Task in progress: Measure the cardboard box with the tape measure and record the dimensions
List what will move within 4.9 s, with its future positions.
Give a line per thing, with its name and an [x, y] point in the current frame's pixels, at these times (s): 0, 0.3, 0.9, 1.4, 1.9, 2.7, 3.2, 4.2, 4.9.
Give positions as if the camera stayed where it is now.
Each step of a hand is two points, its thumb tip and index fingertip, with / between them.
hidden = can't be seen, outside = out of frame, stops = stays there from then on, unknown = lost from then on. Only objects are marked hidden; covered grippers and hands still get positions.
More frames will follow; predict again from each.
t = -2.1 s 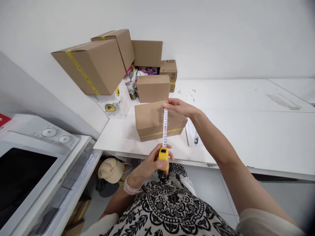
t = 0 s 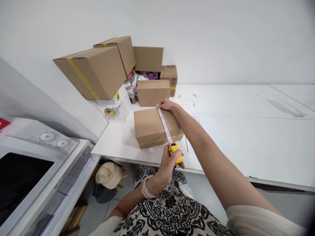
yellow tape measure: [176, 153] [176, 153] [176, 154] [176, 155] [176, 156] [176, 156] [171, 150] [124, 145] [160, 160]
left hand: [182, 150]/[177, 145] [181, 150]/[177, 146] [182, 151]/[177, 147] [182, 152]/[177, 148] [182, 152]/[177, 148] [182, 152]/[177, 148] [175, 147]/[171, 145] [128, 144]/[124, 136] [165, 155]/[163, 152]
right hand: [157, 107]/[160, 106] [157, 107]/[160, 107] [158, 108]/[160, 107] [159, 109]/[161, 108] [159, 109]/[161, 109] [159, 109]/[161, 108] [158, 106]/[161, 107] [187, 130]/[189, 125] [162, 104]/[158, 107]

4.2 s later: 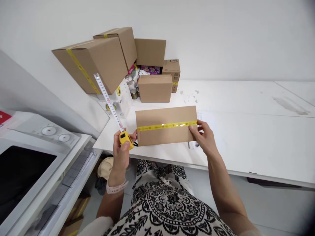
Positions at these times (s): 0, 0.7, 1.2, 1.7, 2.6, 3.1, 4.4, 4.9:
yellow tape measure: [126, 140] [163, 155] [182, 155] [189, 156] [188, 157] [185, 157] [183, 158] [178, 154]
left hand: [131, 139]/[126, 131] [168, 150]/[166, 148] [188, 147]/[182, 148] [197, 151]/[187, 150] [197, 152]/[186, 150] [193, 152]/[184, 150] [191, 154]/[182, 150] [185, 166]/[181, 147]
right hand: [190, 126]/[192, 121] [165, 100]/[160, 103] unknown

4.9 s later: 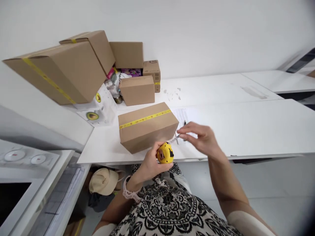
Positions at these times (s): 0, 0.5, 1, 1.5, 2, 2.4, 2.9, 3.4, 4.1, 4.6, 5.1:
yellow tape measure: [165, 153] [154, 158] [111, 150] [116, 143] [121, 136] stops
printed paper sheet: [186, 123] [186, 123] [191, 125] [197, 137] [211, 127] [152, 112] [143, 116] [144, 115] stops
black and clear pen: [185, 125] [185, 125] [191, 126] [195, 142] [233, 131] [146, 113] [131, 124] [155, 98] [156, 105] [159, 98] [157, 100]
left hand: [173, 164]/[167, 146] [157, 164]/[155, 150] [118, 153]/[109, 147] [126, 139]/[124, 137] [117, 129]/[113, 126] [140, 132]/[133, 123] [148, 135]/[147, 131] [143, 132]/[145, 129] [153, 132]/[151, 124] [157, 131]/[155, 121] [157, 131]/[155, 123]
right hand: [180, 135]/[178, 132] [185, 133]/[189, 130] [191, 134]/[187, 131] [188, 161]/[192, 152] [226, 140]/[226, 140] [173, 117]/[170, 116] [160, 127]/[155, 129] [166, 105]/[167, 99] [156, 97]/[157, 106] [152, 104]/[158, 109] [155, 113]/[160, 113]

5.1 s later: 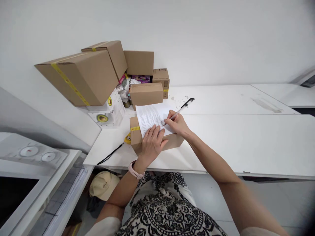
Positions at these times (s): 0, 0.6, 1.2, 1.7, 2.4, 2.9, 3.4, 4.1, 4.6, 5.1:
black and clear pen: [179, 111] [177, 112] [177, 112] [178, 112] [178, 111] [179, 111] [178, 111] [178, 111] [180, 111] [188, 110]

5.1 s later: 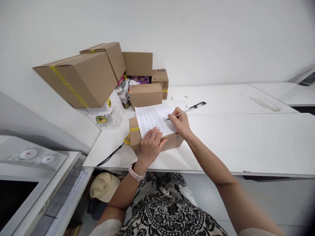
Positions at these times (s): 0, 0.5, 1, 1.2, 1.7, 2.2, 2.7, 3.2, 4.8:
printed paper sheet: [156, 121] [156, 121] [163, 123] [166, 120] [210, 128] [203, 137] stops
black and clear pen: [186, 111] [190, 122] [182, 114] [186, 113] [231, 140] [210, 140] [206, 141] stops
left hand: [166, 138]/[163, 135] [165, 138]/[162, 135] [166, 138]/[162, 135] [165, 140]/[162, 133] [151, 142]/[146, 133] [152, 141]/[146, 133] [150, 144]/[142, 133] [138, 148]/[132, 140] [132, 139]/[130, 137]
right hand: [168, 115]/[173, 118] [176, 117]/[183, 116] [169, 111]/[176, 110] [174, 106]/[182, 105] [219, 130]/[228, 129] [213, 137]/[207, 135] [209, 136]/[204, 126] [180, 142]/[177, 127] [186, 134]/[184, 128]

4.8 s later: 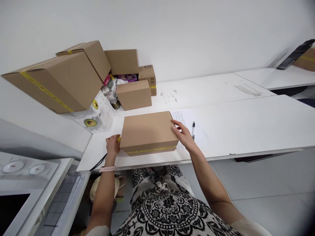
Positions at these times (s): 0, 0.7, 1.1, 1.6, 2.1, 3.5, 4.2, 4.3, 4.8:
yellow tape measure: [119, 140] [148, 164] [147, 162] [150, 161] [152, 166] [113, 129] stops
left hand: [123, 138]/[121, 137] [151, 171]/[144, 149] [151, 168]/[145, 146] [153, 169]/[144, 142] [155, 179]/[144, 142] [109, 125]/[113, 127] stops
right hand: [173, 127]/[171, 121] [147, 158]/[142, 150] [150, 159]/[155, 158] [150, 166]/[147, 144] [156, 163]/[156, 149] [171, 123]/[173, 123] [171, 124]/[173, 124] [171, 124]/[173, 125] [171, 123]/[174, 121]

